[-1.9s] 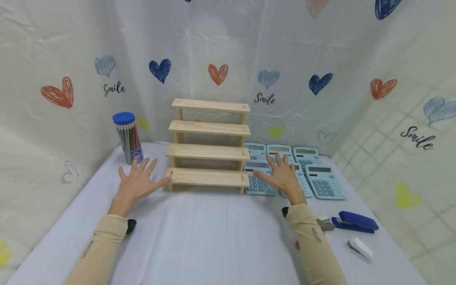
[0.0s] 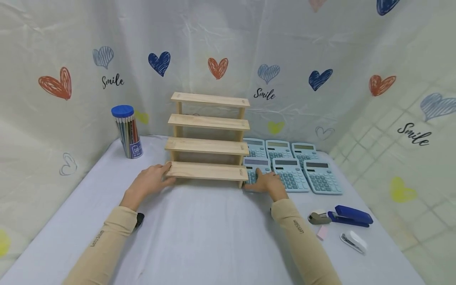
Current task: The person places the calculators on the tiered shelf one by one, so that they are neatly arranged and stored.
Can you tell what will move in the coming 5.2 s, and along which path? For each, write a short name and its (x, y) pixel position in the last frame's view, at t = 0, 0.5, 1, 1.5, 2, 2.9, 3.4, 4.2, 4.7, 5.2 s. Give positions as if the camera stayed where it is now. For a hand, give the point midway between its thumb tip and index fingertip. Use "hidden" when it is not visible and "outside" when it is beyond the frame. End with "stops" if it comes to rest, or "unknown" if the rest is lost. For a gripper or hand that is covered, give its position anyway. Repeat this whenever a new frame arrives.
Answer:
light blue calculator: (257, 173) (259, 181) (264, 182) (264, 133) (248, 100) (195, 93) stops
right hand: (257, 177) (257, 187) (264, 184) (265, 138) (249, 104) (201, 100) (225, 108) (286, 160) (288, 175) (286, 173)

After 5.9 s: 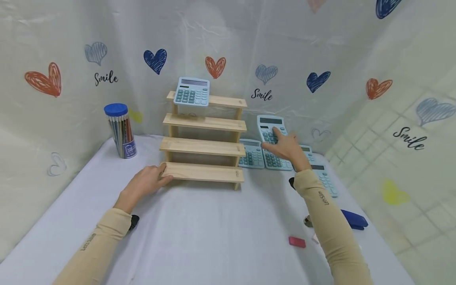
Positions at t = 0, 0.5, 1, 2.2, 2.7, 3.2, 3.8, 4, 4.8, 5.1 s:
light blue calculator: (274, 133) (250, 100) (234, 95) (230, 95) stops
light blue calculator: (321, 180) (321, 180) (321, 180) (321, 180) (321, 180) (316, 178) (317, 171) (316, 161) (251, 131) (236, 127)
right hand: (274, 135) (252, 104) (238, 100) (300, 138) (320, 172) (318, 175) (320, 169) (319, 159) (259, 135) (245, 132)

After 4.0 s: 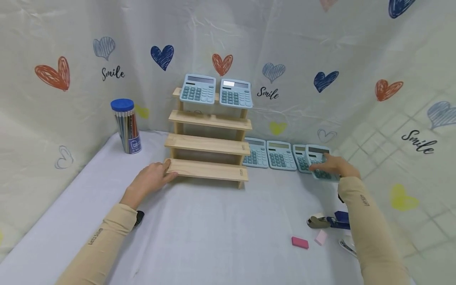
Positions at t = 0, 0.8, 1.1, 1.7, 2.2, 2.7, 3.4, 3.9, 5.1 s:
light blue calculator: (322, 162) (257, 131) (242, 126) (224, 120) (210, 119) (194, 115) stops
right hand: (324, 160) (265, 134) (250, 131) (230, 121) (214, 122) (200, 120) (224, 130) (263, 144) (257, 163)

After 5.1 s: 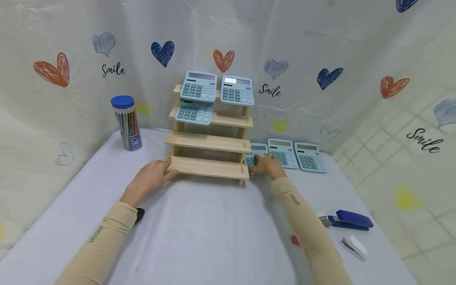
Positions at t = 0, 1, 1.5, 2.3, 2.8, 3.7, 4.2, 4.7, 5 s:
light blue calculator: (256, 158) (266, 163) (275, 146) (238, 122) (231, 117) stops
right hand: (258, 162) (268, 168) (277, 152) (241, 129) (232, 122) (249, 121) (287, 145) (285, 155) (283, 158)

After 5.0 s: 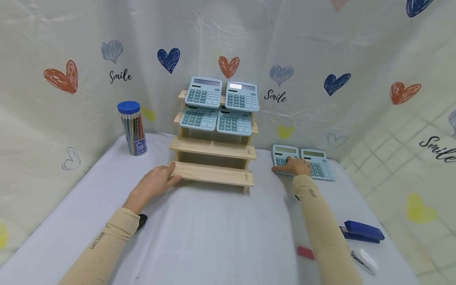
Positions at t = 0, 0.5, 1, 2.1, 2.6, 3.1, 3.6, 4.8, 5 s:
light blue calculator: (286, 160) (284, 165) (281, 160) (236, 156) (224, 149) (205, 146) (196, 144) stops
right hand: (288, 164) (286, 167) (283, 164) (243, 163) (226, 150) (213, 152) (204, 150) (315, 163) (321, 167)

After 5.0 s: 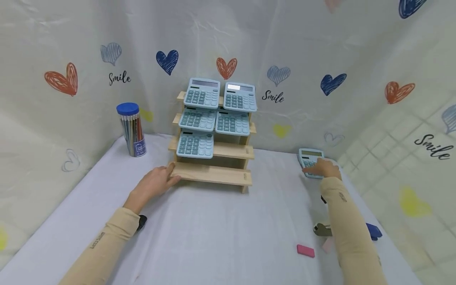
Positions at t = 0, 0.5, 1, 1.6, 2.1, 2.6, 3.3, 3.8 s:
light blue calculator: (313, 163) (312, 163) (307, 162) (292, 156) (279, 160) (250, 161) (231, 149) (229, 147)
right hand: (319, 166) (318, 169) (315, 167) (300, 161) (289, 166) (263, 169) (238, 156) (235, 148)

